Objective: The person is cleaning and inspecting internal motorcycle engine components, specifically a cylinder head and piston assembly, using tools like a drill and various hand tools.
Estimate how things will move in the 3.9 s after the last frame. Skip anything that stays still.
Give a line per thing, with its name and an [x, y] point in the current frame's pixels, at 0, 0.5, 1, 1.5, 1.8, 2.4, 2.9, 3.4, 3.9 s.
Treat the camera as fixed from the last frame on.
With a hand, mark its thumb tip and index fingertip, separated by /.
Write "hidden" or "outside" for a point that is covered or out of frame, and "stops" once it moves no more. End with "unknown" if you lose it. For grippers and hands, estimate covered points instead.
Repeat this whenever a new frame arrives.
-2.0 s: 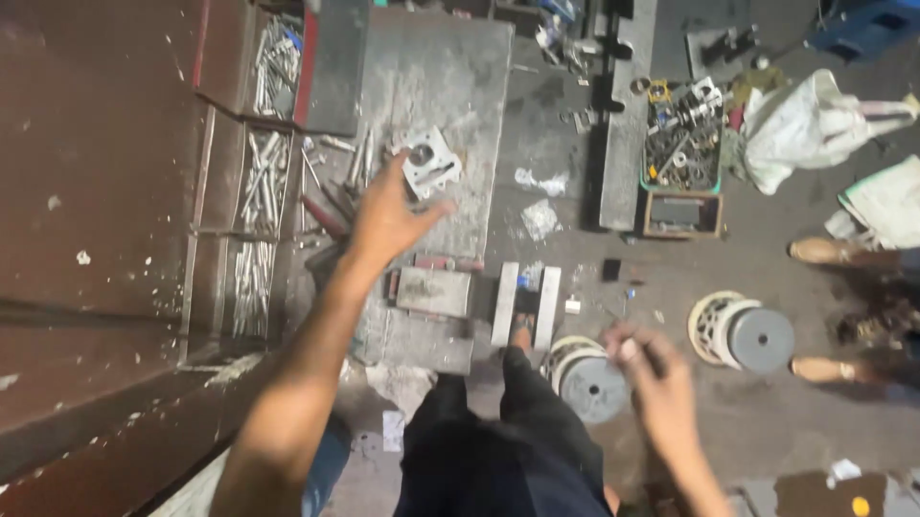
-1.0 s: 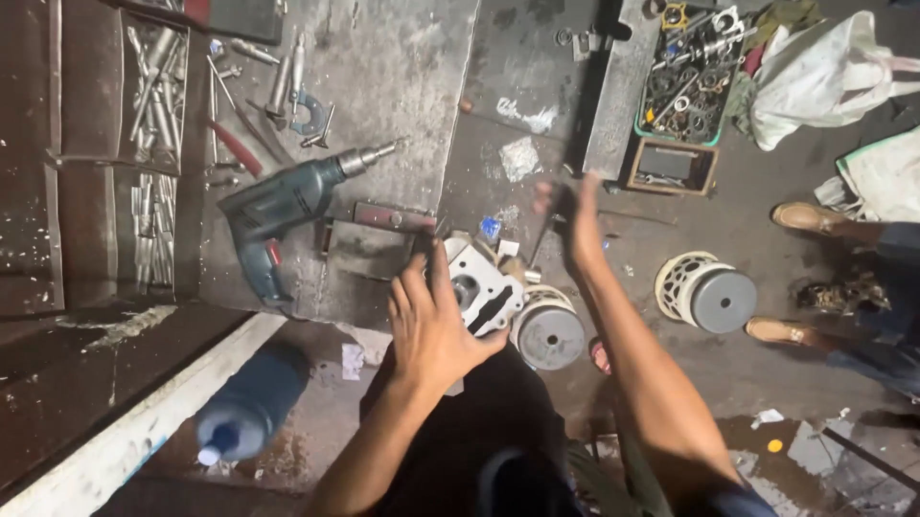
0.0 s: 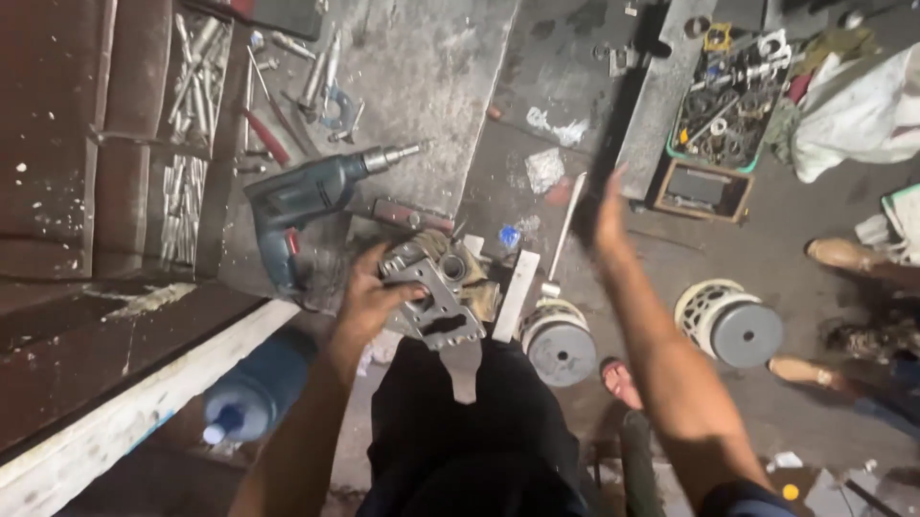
silver cylinder head: [437, 294] [464, 285] [453, 277] [464, 284] [454, 287] [448, 288] [461, 289] [484, 306] [510, 303]
steel vise handle: [566, 233] [554, 280] [547, 306] [537, 336] [570, 231] [578, 234] [568, 243] [560, 249] [562, 288]
left hand: [425, 287]/[418, 246] [466, 291]/[454, 233] [436, 265]/[415, 244] [463, 279]/[451, 219] [456, 285]/[423, 266] [439, 284]/[424, 273] [458, 285]/[416, 258] [476, 306]/[429, 273] [512, 305]/[451, 279]
right hand: [621, 182]/[552, 198] [584, 219]/[528, 239] [571, 305]/[517, 333] [587, 336]/[527, 339] [632, 200]/[570, 208] [637, 205]/[570, 216] [624, 208]/[562, 220] [613, 227]/[548, 248] [590, 264]/[533, 284]

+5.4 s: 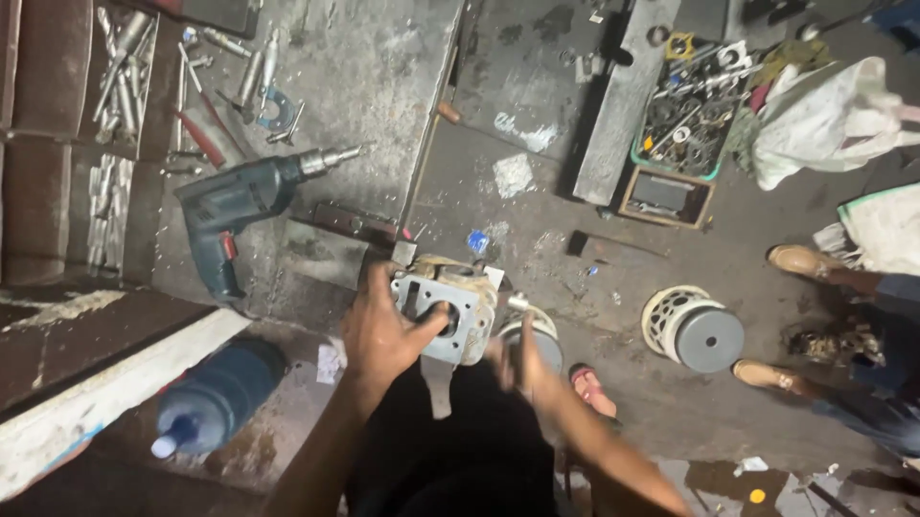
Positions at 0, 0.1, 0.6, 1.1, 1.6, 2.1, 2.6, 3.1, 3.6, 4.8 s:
steel vise handle: [513, 327] [518, 271] [534, 252] [538, 256] [543, 259] [539, 261] [532, 257] [542, 255] [531, 271] [543, 258]
left hand: [443, 311]/[391, 268] [441, 315]/[394, 271] [443, 318]/[396, 272] [439, 320]/[395, 275] [442, 320]/[401, 277] [446, 314]/[433, 273] [448, 313]/[435, 276] [451, 314]/[434, 276] [450, 318]/[431, 276] [443, 313]/[426, 268]
right hand: [540, 309]/[499, 342] [565, 260]/[522, 289] [595, 224]/[529, 238] [582, 235]/[554, 249] [614, 251]/[562, 253] [602, 253]/[548, 250] [586, 259]/[533, 259] [607, 234]/[533, 237] [574, 248]/[510, 255] [536, 210]/[539, 191]

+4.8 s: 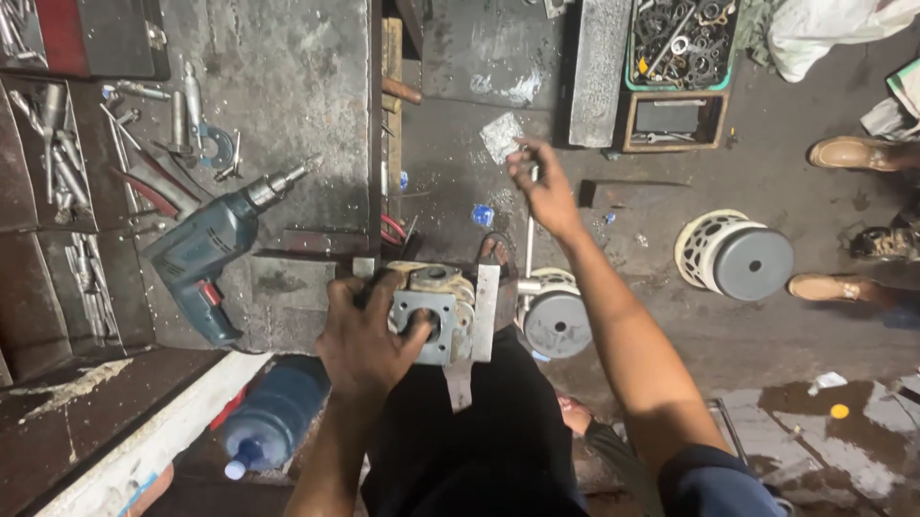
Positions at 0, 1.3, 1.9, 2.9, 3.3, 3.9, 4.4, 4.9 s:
dark teal electric drill: [204, 241] [204, 241] [204, 241] [189, 236] [260, 411] [335, 482] outside [371, 505]
steel vise handle: [530, 227] [523, 336] [529, 277] [517, 309] [512, 322] stops
left hand: [422, 318]/[392, 277] [415, 314]/[387, 280] [417, 319]/[390, 288] [235, 245]/[193, 198] [282, 442]/[250, 390] outside/[341, 516] outside outside
right hand: [511, 177]/[511, 154] [523, 375]/[525, 356] [550, 257]/[547, 256] [542, 446]/[551, 429] [298, 381]/[293, 375] [341, 421]/[340, 421] [331, 437]/[327, 439] [361, 424]/[357, 425]

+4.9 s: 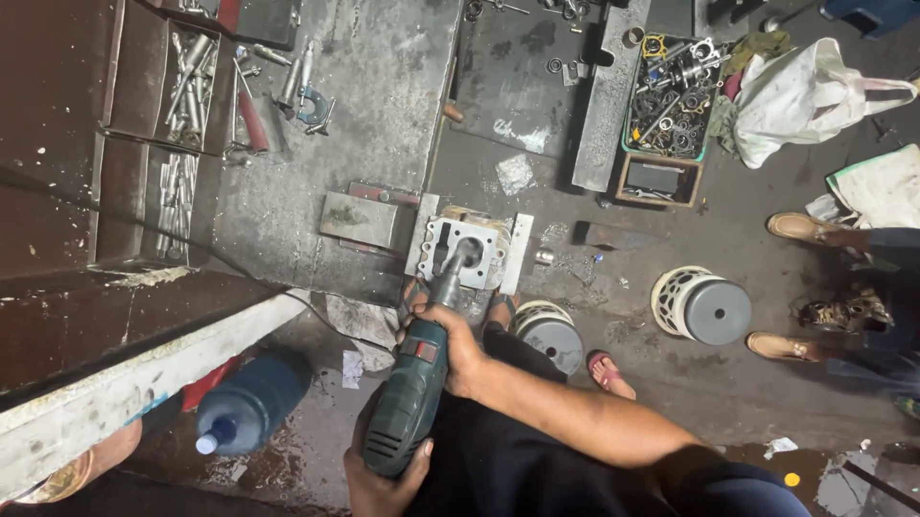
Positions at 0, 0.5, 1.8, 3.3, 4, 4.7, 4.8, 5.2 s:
right hand: [420, 310]/[413, 316] [422, 314]/[411, 322] [423, 313]/[413, 321] [408, 312]/[399, 324] [411, 322]/[401, 331] [426, 316]/[419, 325] stops

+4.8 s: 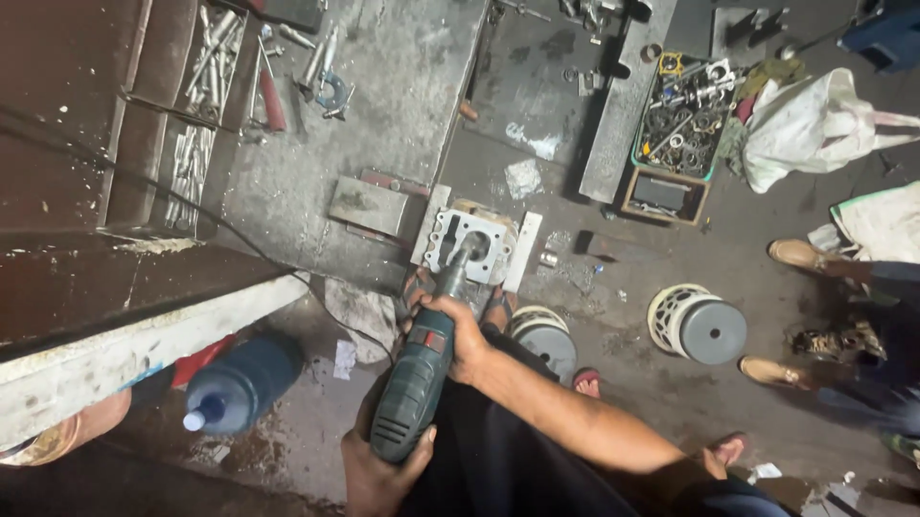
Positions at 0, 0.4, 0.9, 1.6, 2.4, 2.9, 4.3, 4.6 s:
dark teal electric drill: [417, 375] [416, 371] [407, 380] [419, 362] [514, 304] [422, 172] [384, 347] [368, 327]
left hand: [431, 428]/[392, 372] [431, 428]/[394, 371] [418, 438]/[376, 381] [428, 412]/[396, 353] [546, 342]/[544, 316] [459, 189]/[419, 183] [379, 403]/[365, 343] [361, 379]/[357, 326]
right hand: [426, 298]/[417, 307] [426, 295]/[415, 305] [417, 304]/[409, 309] [434, 281]/[418, 292] [517, 255]/[470, 267] [499, 187]/[409, 189] [424, 281]/[406, 286] [422, 266]/[402, 272]

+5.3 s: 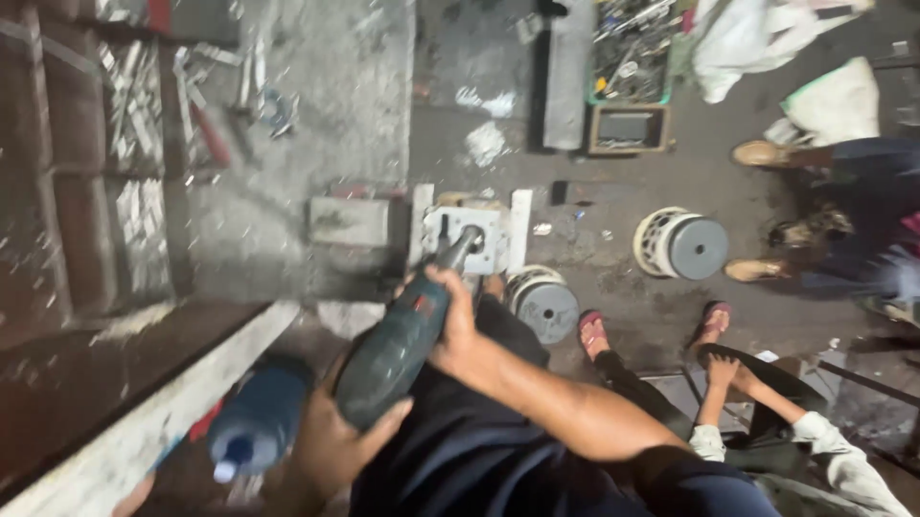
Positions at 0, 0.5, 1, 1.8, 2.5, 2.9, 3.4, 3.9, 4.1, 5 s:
dark teal electric drill: [397, 345] [416, 379] [429, 384] [428, 379] [423, 378] [432, 384] [426, 389] [421, 397] [410, 408] [431, 404]
left hand: [407, 406]/[382, 343] [431, 443]/[386, 361] [450, 451]/[397, 380] [454, 441]/[402, 380] [448, 439]/[398, 377] [455, 440]/[406, 380] [450, 451]/[406, 391] [449, 459]/[396, 396] [440, 466]/[380, 406] [461, 460]/[402, 401]
right hand: [430, 268]/[411, 279] [441, 296]/[422, 311] [443, 298]/[429, 313] [440, 294]/[428, 312] [440, 292]/[425, 308] [442, 292]/[426, 309] [437, 303]/[422, 319] [429, 305]/[410, 322] [416, 314]/[398, 334] [427, 316]/[418, 321]

